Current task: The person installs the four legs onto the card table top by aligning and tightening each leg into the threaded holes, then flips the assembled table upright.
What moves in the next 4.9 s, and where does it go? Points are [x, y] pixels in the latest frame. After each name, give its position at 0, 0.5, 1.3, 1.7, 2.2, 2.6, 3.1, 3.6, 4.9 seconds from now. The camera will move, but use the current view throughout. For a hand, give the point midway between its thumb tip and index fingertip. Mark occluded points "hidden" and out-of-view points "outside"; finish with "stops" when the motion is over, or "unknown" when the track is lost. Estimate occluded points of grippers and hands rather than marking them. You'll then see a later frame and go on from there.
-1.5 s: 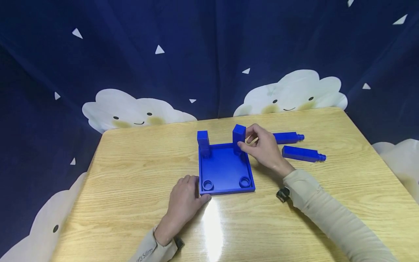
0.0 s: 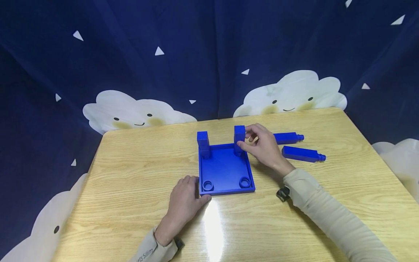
right hand: [243, 138] [240, 137] [240, 138] [242, 137] [243, 141] [242, 139] [242, 141] [243, 140] [300, 152]

